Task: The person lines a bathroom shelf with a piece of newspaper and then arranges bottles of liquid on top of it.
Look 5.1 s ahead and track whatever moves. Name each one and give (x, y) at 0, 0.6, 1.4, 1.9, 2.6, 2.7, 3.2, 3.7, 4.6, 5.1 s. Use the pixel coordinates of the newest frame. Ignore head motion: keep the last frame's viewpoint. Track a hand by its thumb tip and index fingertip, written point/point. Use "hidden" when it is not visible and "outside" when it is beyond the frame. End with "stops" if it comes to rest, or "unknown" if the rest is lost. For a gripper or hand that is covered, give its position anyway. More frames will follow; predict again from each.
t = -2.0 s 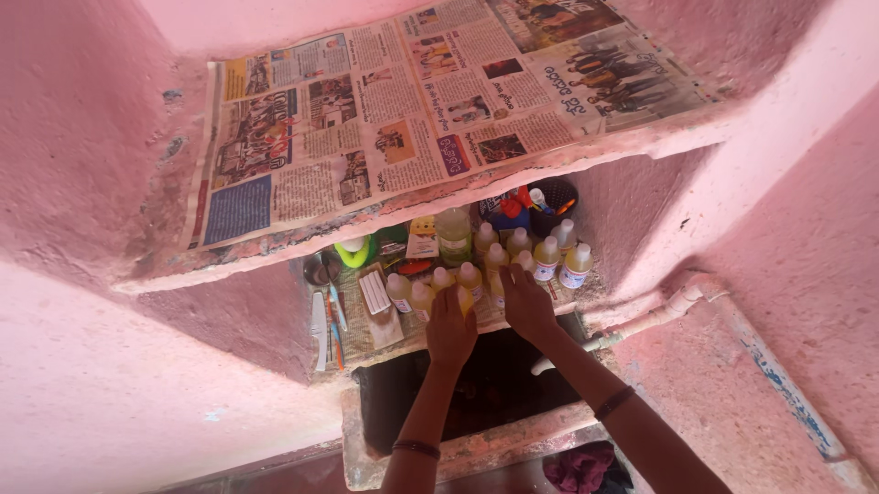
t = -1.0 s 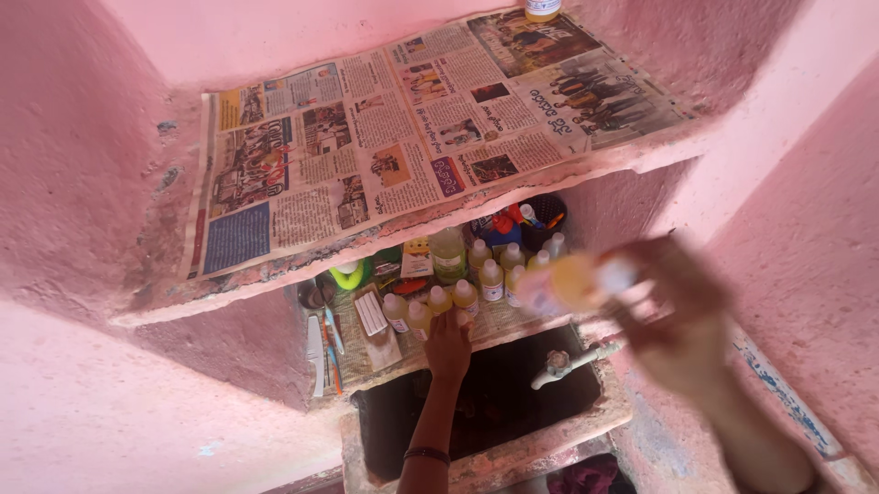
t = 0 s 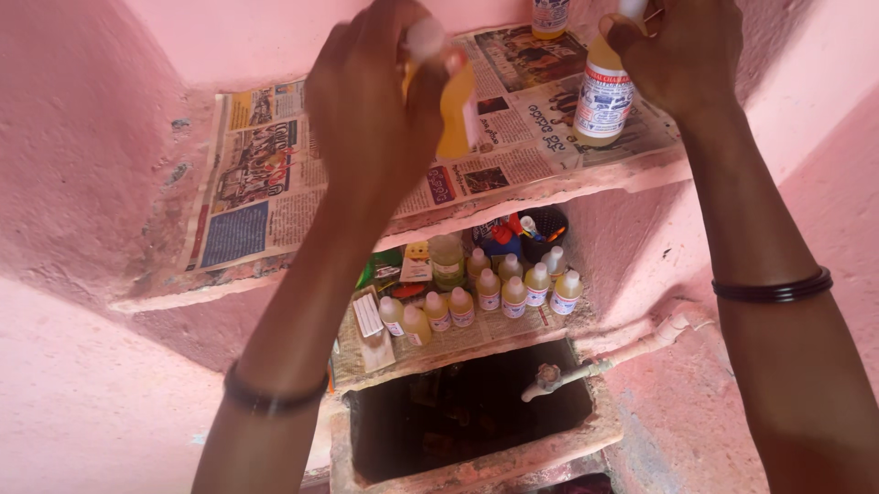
labelled bottle of yellow liquid: (607, 77) (614, 77) (583, 58) outside outside outside outside outside outside outside
labelled bottle full of yellow liquid: (446, 96) (435, 90) (412, 86) stops
left hand: (451, 57)/(419, 43) (437, 57)/(412, 36) (396, 127)/(387, 113) (397, 129)/(389, 120) (398, 133)/(383, 120) (397, 134)/(383, 122) (390, 139)/(381, 124) stops
right hand: (612, 25)/(633, 15) (609, 32)/(635, 6) (587, 88)/(637, 41) (507, 41)/outside (490, 24)/outside (488, 24)/outside (490, 60)/(487, 31) (500, 67)/(481, 28) (507, 43)/(503, 20) outside

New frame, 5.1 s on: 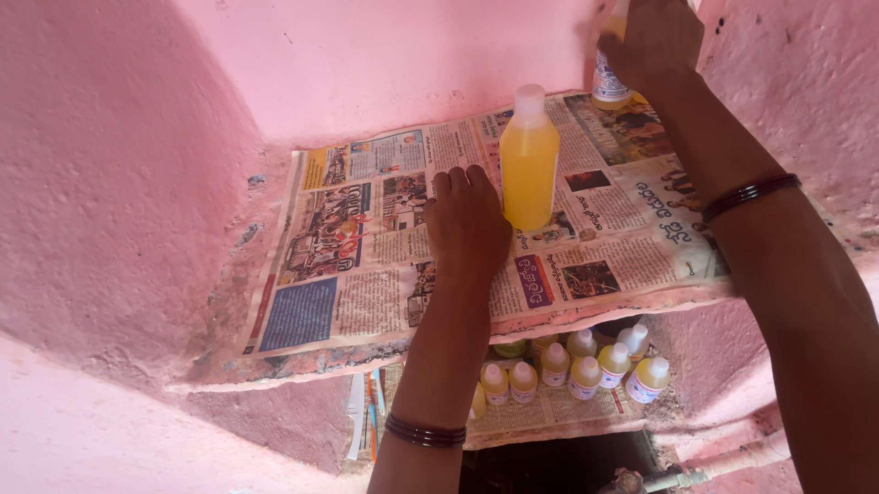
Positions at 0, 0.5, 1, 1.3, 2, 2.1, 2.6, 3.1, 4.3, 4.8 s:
labelled bottle full of yellow liquid: (529, 161) (529, 161) (529, 161) (529, 161) (545, 81) (554, 71) (563, 75) (561, 71) (566, 61) (583, 72)
left hand: (485, 204)/(476, 192) (487, 206)/(478, 194) (485, 203)/(476, 193) (485, 204)/(476, 193) (485, 207)/(476, 193) (487, 209)/(477, 194) (485, 209)/(476, 193) (482, 205)/(474, 194) (583, 111)/(527, 85) (592, 115)/(552, 101)
right hand: (609, 36)/(639, 14) (641, 9)/(641, 16) (631, 5)/(635, 14) (565, 54)/(550, 61) (524, 107)/(540, 64) (528, 88)/(560, 44) (551, 97)/(594, 75) (639, 140)/(640, 124) (628, 158)/(631, 150) (653, 138)/(655, 134)

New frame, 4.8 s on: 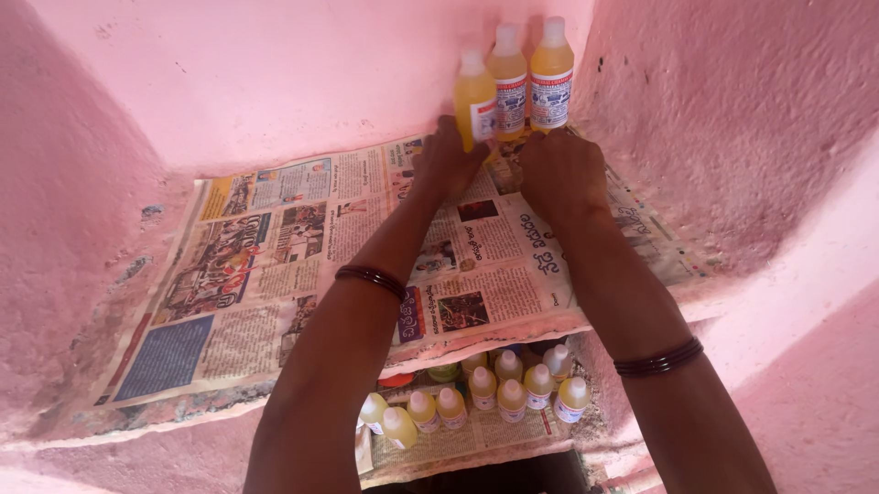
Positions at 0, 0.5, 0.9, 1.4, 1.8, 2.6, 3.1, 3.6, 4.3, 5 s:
labelled bottle full of yellow liquid: (475, 104) (492, 105) (485, 107) (520, 86) (575, 88) (566, 95) (534, 190) stops
left hand: (488, 143)/(454, 131) (492, 216)/(464, 181) (485, 214)/(462, 188) (487, 217)/(471, 184) (486, 215)/(471, 185) (488, 214)/(471, 187) (488, 214)/(475, 186) (475, 309)/(460, 272) (536, 382)/(507, 313) (524, 361)/(504, 313)
right hand: (538, 165)/(541, 161) (525, 118)/(554, 122) (495, 117)/(524, 93) (502, 107)/(540, 74) (552, 99)/(609, 71) (562, 127)/(609, 75) (512, 261)/(500, 222) (520, 273)/(505, 243) (616, 349)/(629, 332) (563, 367)/(561, 350)

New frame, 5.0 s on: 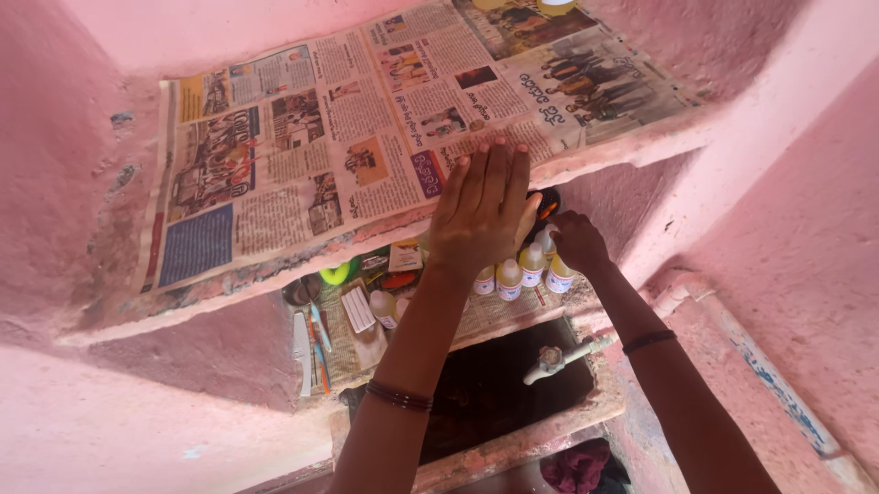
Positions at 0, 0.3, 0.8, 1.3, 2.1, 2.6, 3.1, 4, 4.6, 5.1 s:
nearly empty translucent bottle: (547, 240) (545, 238) (562, 222) (620, 268) (552, 45) (539, 33) outside outside outside outside
left hand: (538, 191)/(518, 144) (532, 184)/(513, 143) (532, 184)/(515, 143) (535, 178)/(518, 139) (467, 112)/(458, 91) (448, 85)/(425, 51) (440, 93)/(426, 78) (442, 102)/(434, 85) stops
right hand: (554, 232)/(551, 217) (547, 238)/(546, 221) (572, 216)/(578, 201) (651, 236)/(649, 229) outside (517, 86)/(552, 9) outside outside outside outside

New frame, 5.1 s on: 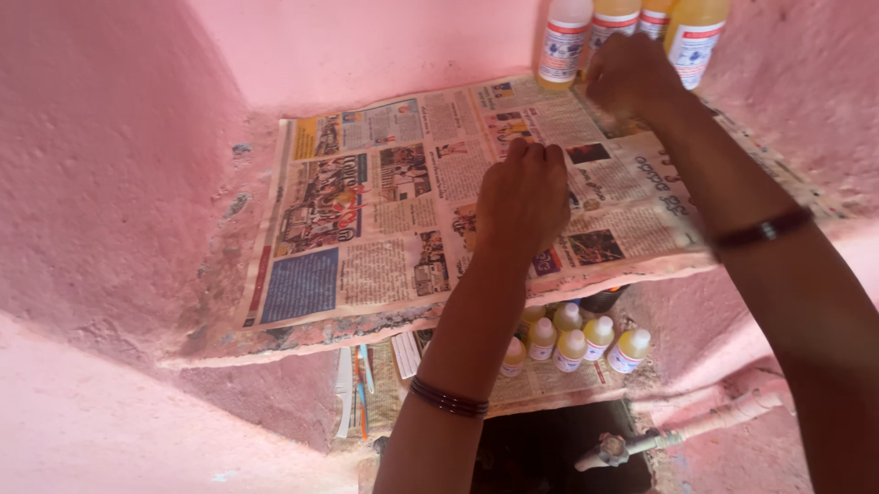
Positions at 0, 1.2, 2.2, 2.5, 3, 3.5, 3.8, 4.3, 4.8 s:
labelled bottle of yellow liquid: (628, 351) (628, 351) (651, 372) (728, 405) (818, 169) (654, 59) (629, 61) (629, 54) (631, 111)
left hand: (552, 185)/(547, 172) (609, 214)/(604, 199) (657, 224)/(612, 200) (641, 212)/(603, 191) (600, 186)/(575, 168) (599, 191)/(574, 173) (594, 193)/(572, 175) stops
right hand: (600, 88)/(604, 82) (628, 357)/(632, 329) (658, 355)/(661, 342) (762, 372)/(754, 357) (851, 91)/(861, 65) (675, 8)/(680, 4) (630, 38)/outside (611, 91)/(649, 83) (624, 86)/(645, 78)

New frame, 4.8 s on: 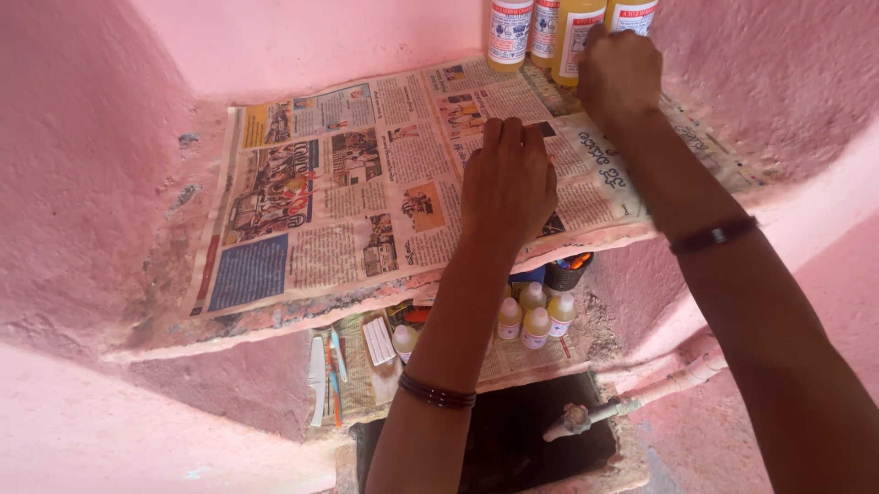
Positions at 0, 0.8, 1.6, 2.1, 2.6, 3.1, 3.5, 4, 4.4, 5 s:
labelled bottle of yellow liquid: (536, 328) (536, 328) (537, 334) (543, 345) (561, 374) (575, 384) (685, 373) (640, 84) (528, 34) (534, 37)
left hand: (546, 163)/(529, 145) (581, 211)/(586, 178) (498, 354)/(500, 338) (530, 369)/(516, 334) (573, 417)/(562, 384) (593, 433)/(579, 387) (542, 312)/(523, 269) (494, 171)/(471, 145) (487, 170)/(466, 154) (483, 174)/(469, 158)
right hand: (577, 56)/(596, 47) (547, 343)/(547, 313) (540, 342)/(543, 322) (542, 337)/(545, 321) (596, 350)/(584, 321) (578, 422)/(564, 358) (679, 394)/(666, 352) (610, 108)/(633, 60) (511, 52)/outside (538, 80)/(566, 72)

